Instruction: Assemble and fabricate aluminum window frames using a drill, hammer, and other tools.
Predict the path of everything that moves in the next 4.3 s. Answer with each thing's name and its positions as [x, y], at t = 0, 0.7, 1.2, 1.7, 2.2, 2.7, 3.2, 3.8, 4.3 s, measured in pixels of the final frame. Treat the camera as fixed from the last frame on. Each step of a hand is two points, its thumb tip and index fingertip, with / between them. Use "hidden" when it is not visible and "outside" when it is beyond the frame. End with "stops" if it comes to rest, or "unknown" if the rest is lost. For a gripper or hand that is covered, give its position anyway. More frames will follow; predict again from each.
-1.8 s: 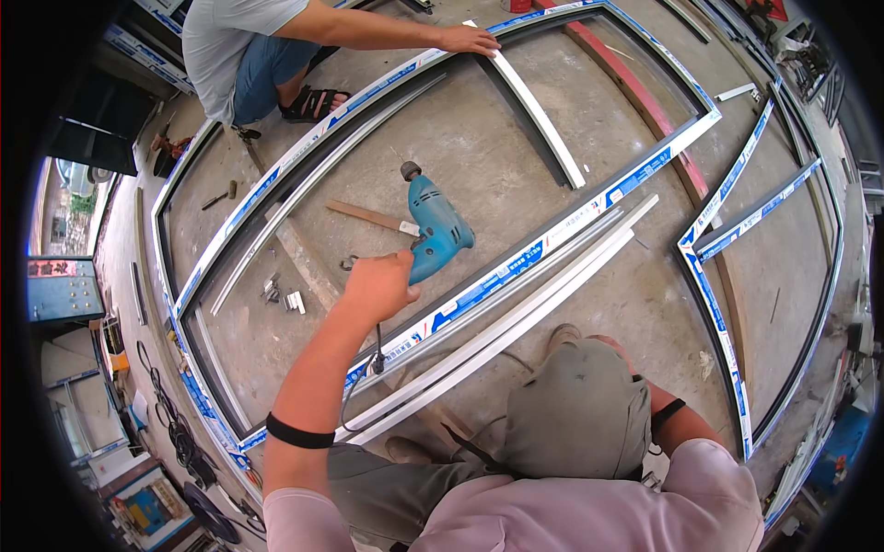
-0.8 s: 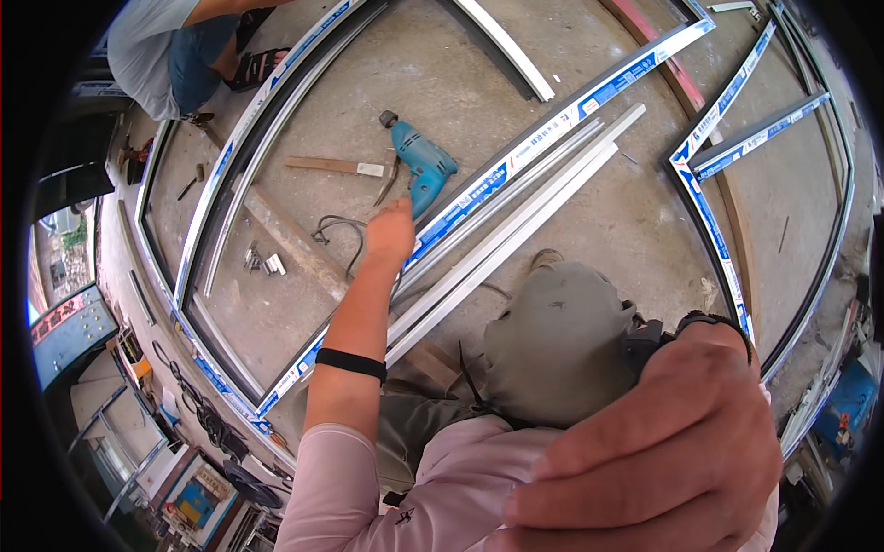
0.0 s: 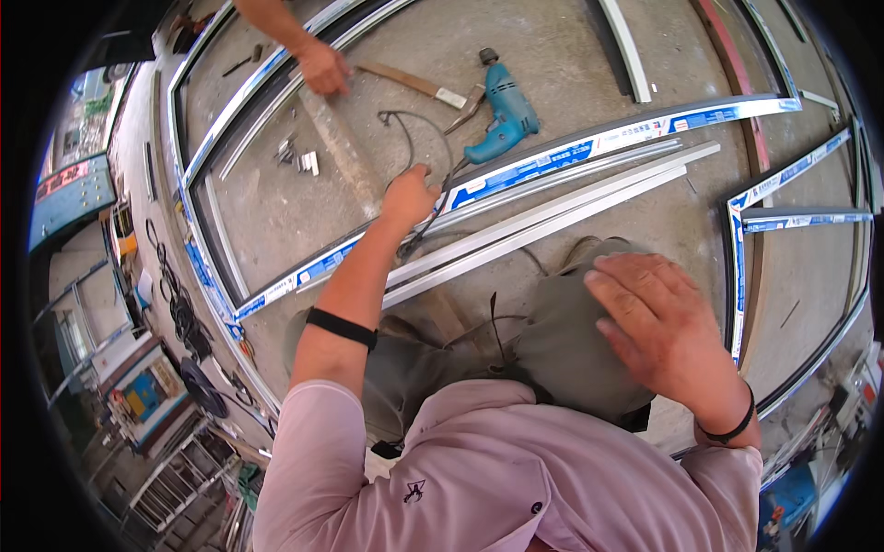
small aluminum connector brackets: [308, 163] [308, 163] [316, 150] [381, 60] [464, 35] stops
left hand: [439, 185]/[429, 166] [322, 178]/[297, 164] [324, 164]/[311, 156] [381, 81]/[374, 82] [440, 62]/[437, 64] [428, 200]/[413, 184] [469, 222]/[458, 190] [460, 214]/[457, 195] [456, 214]/[455, 196]
right hand: [620, 327]/[608, 281] [606, 387]/[614, 335] [561, 404]/[577, 361] [602, 383]/[611, 344] [636, 378]/[645, 342] [611, 344]/[619, 304] [598, 346]/[600, 306] [605, 339]/[608, 299] [605, 337]/[609, 295]

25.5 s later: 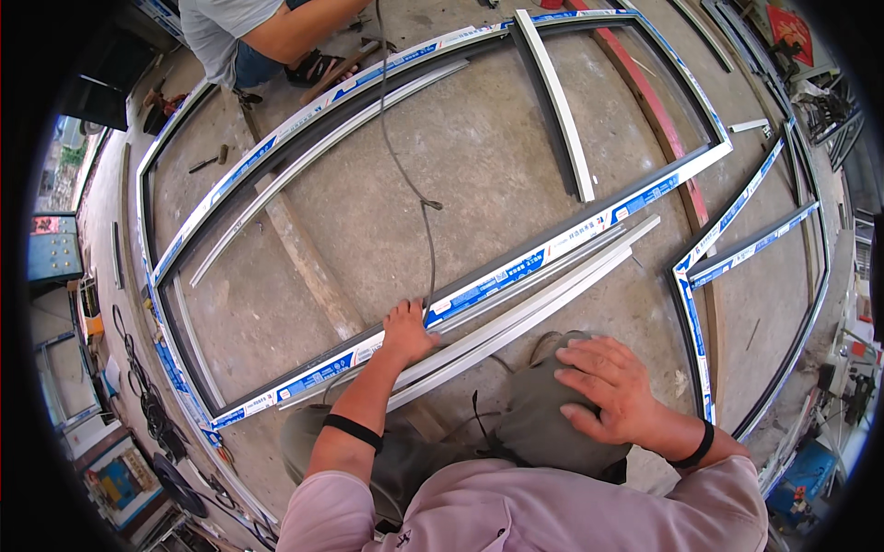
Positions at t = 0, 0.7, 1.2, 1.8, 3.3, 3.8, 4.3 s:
left hand: [440, 336]/[422, 302] [437, 318]/[410, 293] [450, 312]/[426, 288] [406, 407]/[393, 390] outside outside outside

